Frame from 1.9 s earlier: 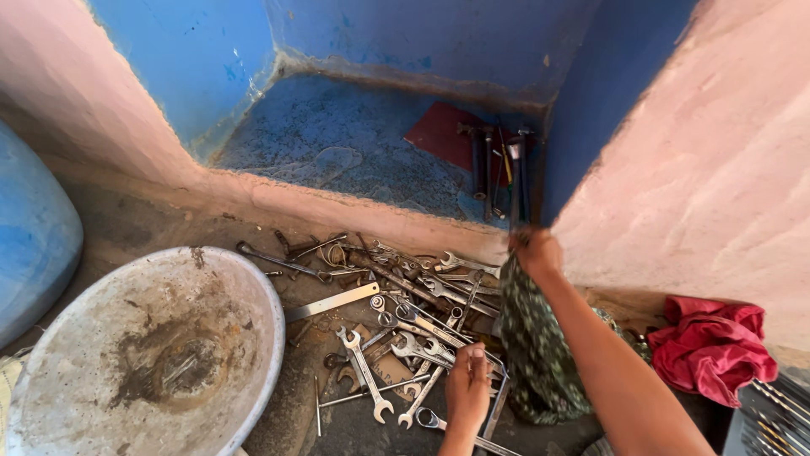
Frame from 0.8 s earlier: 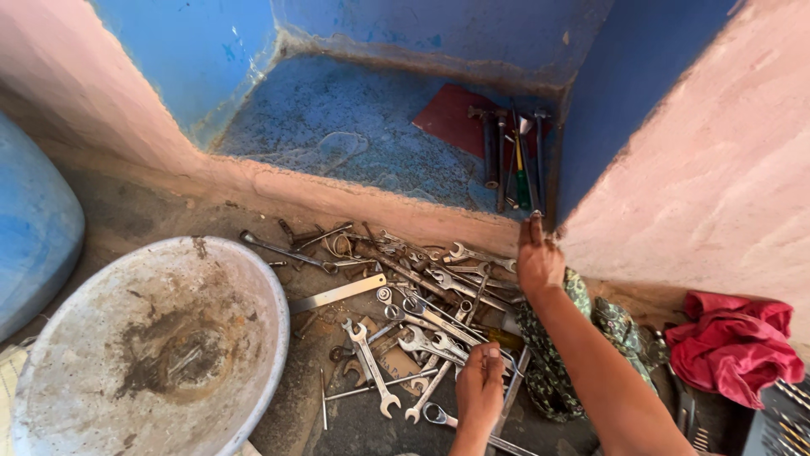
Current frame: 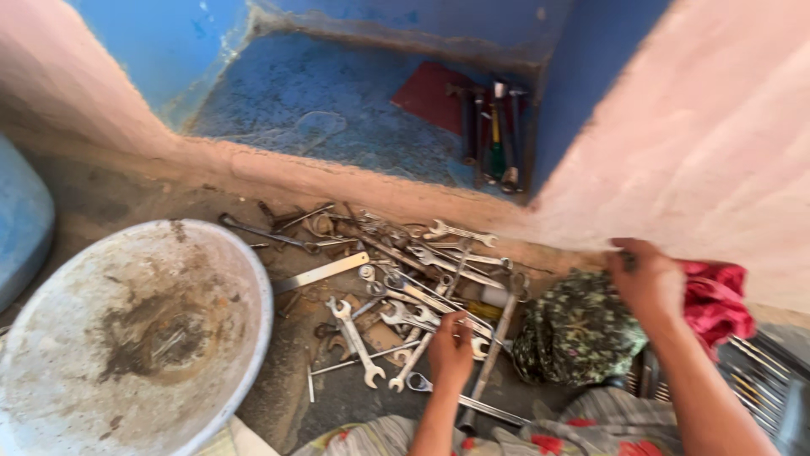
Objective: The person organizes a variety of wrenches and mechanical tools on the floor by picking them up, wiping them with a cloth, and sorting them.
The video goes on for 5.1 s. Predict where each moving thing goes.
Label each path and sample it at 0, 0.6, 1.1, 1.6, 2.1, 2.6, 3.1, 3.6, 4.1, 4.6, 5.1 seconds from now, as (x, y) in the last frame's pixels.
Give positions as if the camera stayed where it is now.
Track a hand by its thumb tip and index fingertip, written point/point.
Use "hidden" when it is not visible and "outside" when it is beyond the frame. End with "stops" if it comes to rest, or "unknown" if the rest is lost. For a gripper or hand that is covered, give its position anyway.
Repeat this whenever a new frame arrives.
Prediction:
dark green patterned cloth: (576, 329) (576, 329) (576, 329) (576, 329) (576, 329) (576, 329) (578, 344) (574, 348) (575, 349) (594, 334) (582, 347)
large offset ring spanner: (495, 351) (495, 351) (504, 344) (483, 317) (452, 325) (504, 341) (521, 331) (527, 339) (525, 345) (538, 343) (535, 364)
left hand: (469, 324)/(465, 317) (491, 383)/(476, 361) (474, 379)/(467, 367) (468, 338)/(466, 329) (466, 329)/(460, 330) (497, 351)/(493, 350) (484, 353)/(490, 349) (486, 363)/(490, 356) (496, 354)/(487, 357) (503, 348)/(494, 356) (498, 355)/(489, 357)
right hand: (609, 253)/(617, 242) (570, 331)/(583, 301) (567, 341)/(578, 307) (567, 340)/(577, 306) (565, 340)/(573, 306) (563, 343)/(571, 309) (572, 359)/(576, 308) (585, 338)/(606, 299) (581, 342)/(604, 305) (638, 304)/(662, 284) (620, 337)/(604, 299)

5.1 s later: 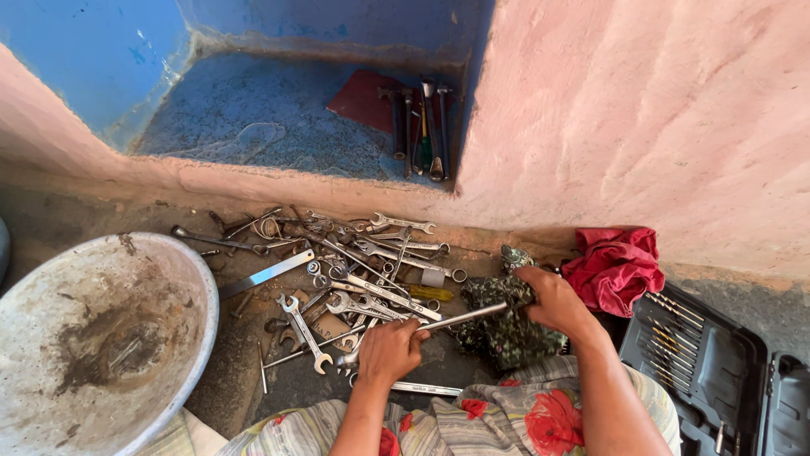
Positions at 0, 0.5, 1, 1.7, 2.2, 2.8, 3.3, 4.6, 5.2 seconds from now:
dark green patterned cloth: (509, 319) (515, 303) (515, 326) (522, 302) (497, 301) (493, 316) (499, 314) (496, 311) (496, 307)
large offset ring spanner: (430, 328) (453, 330) (441, 334) (457, 328) (463, 309) (466, 302) (461, 321) (446, 319) (446, 313)
left hand: (421, 330)/(414, 334) (452, 334)/(449, 348) (429, 338)/(426, 341) (454, 335)/(450, 341) (445, 328)/(444, 340) (442, 331)/(440, 338) (451, 332)/(442, 341) (441, 327)/(435, 334) (434, 327)/(427, 332)
right hand: (532, 304)/(516, 271) (542, 278)/(542, 259) (535, 309)/(522, 280) (556, 267)/(556, 257) (528, 261)/(517, 260) (481, 278)/(474, 292) (526, 264)/(507, 270) (491, 270)/(513, 251) (507, 278)/(500, 261)

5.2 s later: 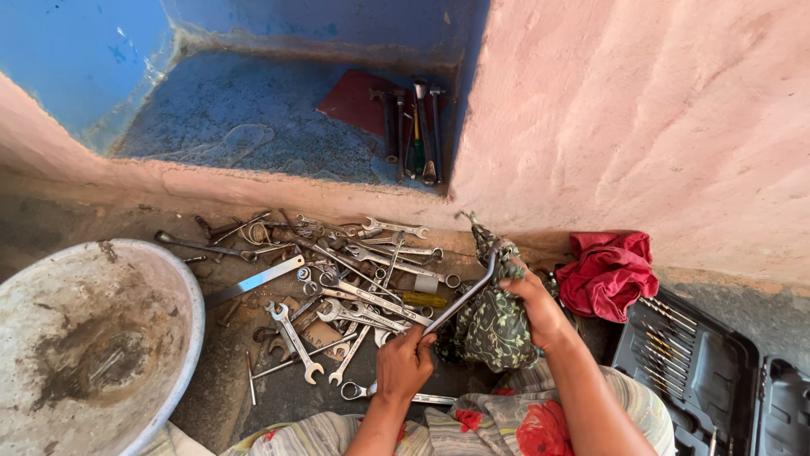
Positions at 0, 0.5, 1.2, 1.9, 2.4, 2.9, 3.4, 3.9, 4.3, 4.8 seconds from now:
dark green patterned cloth: (494, 314) (498, 327) (502, 328) (499, 319) (514, 314) (514, 331) (492, 316) (502, 310) (487, 325) (490, 323)
large offset ring spanner: (442, 319) (441, 321) (439, 319) (436, 307) (452, 327) (447, 335) (455, 319) (461, 313) (459, 310) (466, 293)
left hand: (429, 334)/(423, 339) (429, 335)/(421, 340) (425, 334)/(421, 337) (425, 326)/(423, 332) (443, 336)/(435, 347) (436, 343)/(430, 354) (442, 339)/(437, 351) (445, 338)/(441, 351) (443, 334)/(435, 347) (440, 327)/(435, 317)
right hand: (505, 284)/(497, 266) (504, 293)/(513, 273) (501, 296)/(509, 274) (516, 293)/(500, 264) (535, 272)/(530, 242) (529, 290)/(524, 270) (506, 268)/(487, 281) (532, 257)/(491, 277) (480, 280)/(470, 288) (473, 281)/(467, 286)

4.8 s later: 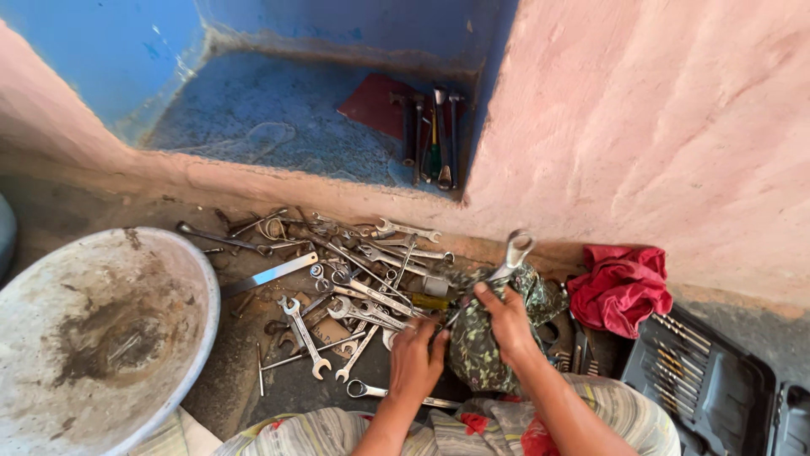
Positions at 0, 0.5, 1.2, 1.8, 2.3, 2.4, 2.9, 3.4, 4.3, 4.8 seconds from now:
dark green patterned cloth: (494, 329) (530, 320) (539, 318) (539, 316) (539, 314) (536, 318) (527, 319) (495, 338) (477, 337) (498, 330)
large offset ring spanner: (471, 298) (550, 280) (562, 279) (566, 279) (558, 274) (555, 277) (530, 286) (509, 292) (487, 282) (419, 303)
left hand: (443, 329)/(440, 319) (567, 447)/(561, 423) (559, 430)/(559, 420) (567, 424)/(565, 415) (567, 399)/(562, 395) (564, 402)/(556, 391) (415, 339)/(429, 324) (418, 356)/(434, 358) (421, 349)/(429, 343) (426, 342)/(413, 309)
right hand: (479, 287)/(473, 291) (599, 255)/(573, 261) (622, 260)/(594, 265) (622, 261)/(596, 264) (616, 257)/(589, 265) (613, 257)/(585, 260) (578, 255)/(551, 268) (498, 284)/(485, 301) (452, 312)/(451, 316) (444, 347)/(448, 331)

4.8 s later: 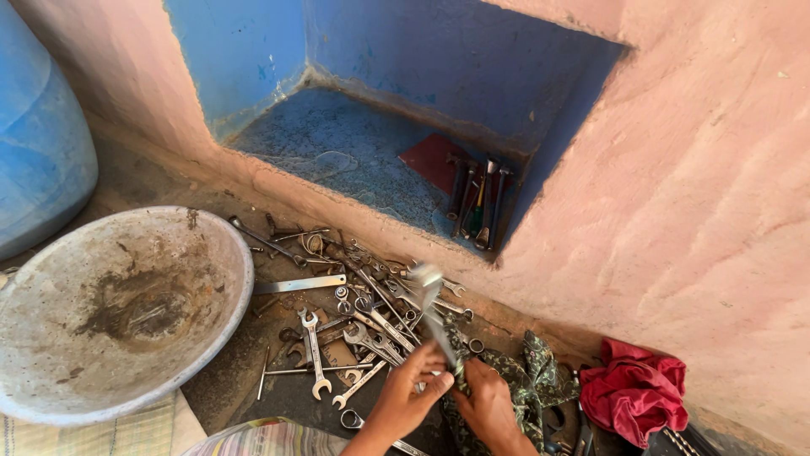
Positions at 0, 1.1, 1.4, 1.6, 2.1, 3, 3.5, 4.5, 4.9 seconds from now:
dark green patterned cloth: (513, 386) (489, 396) (488, 380) (484, 383) (493, 394) (494, 395) (482, 400) (494, 393) (499, 386)
large offset ring spanner: (444, 339) (367, 338) (416, 354) (413, 355) (388, 352) (387, 353) (395, 350) (367, 338) (379, 318)
left hand: (446, 375)/(438, 343) (379, 345)/(383, 341) (395, 363)/(403, 363) (393, 363)/(402, 364) (410, 358)/(414, 357) (408, 358)/(410, 356) (385, 346)/(391, 347) (386, 341)/(389, 339) (386, 329)/(380, 308)
right hand: (456, 389)/(464, 375) (467, 381)/(474, 384) (498, 367)/(478, 350) (484, 373)/(470, 348) (468, 416)/(481, 400) (460, 423)/(476, 406) (485, 372)/(473, 365) (435, 419)/(448, 392) (445, 405)/(439, 402)

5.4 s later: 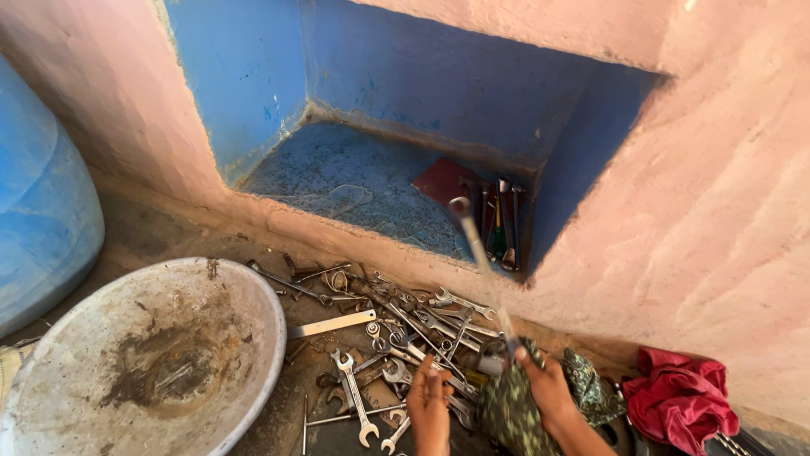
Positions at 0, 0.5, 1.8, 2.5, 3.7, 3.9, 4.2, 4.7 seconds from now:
dark green patterned cloth: (521, 399) (497, 347) (689, 418) (603, 401) (570, 433) (556, 428) (580, 414) (580, 419)
large offset ring spanner: (487, 276) (498, 225) (525, 213) stops
long offset ring spanner: (437, 366) (437, 366) (437, 366) (436, 393) (463, 408) (466, 412) (429, 414) (483, 422)
left hand: (434, 375)/(432, 359) (438, 377)/(435, 369) (450, 402)/(442, 387) (440, 392)/(452, 384) (472, 424)/(478, 418) (478, 428)/(485, 419) (459, 423)/(469, 414) (502, 443)/(479, 440)
right hand: (518, 351)/(508, 367) (499, 253)/(505, 259) (806, 407)/outside (595, 387)/(613, 356) (547, 393)/(539, 379) (548, 381)/(538, 375) (531, 435)/(541, 414) (594, 373)/(576, 373)

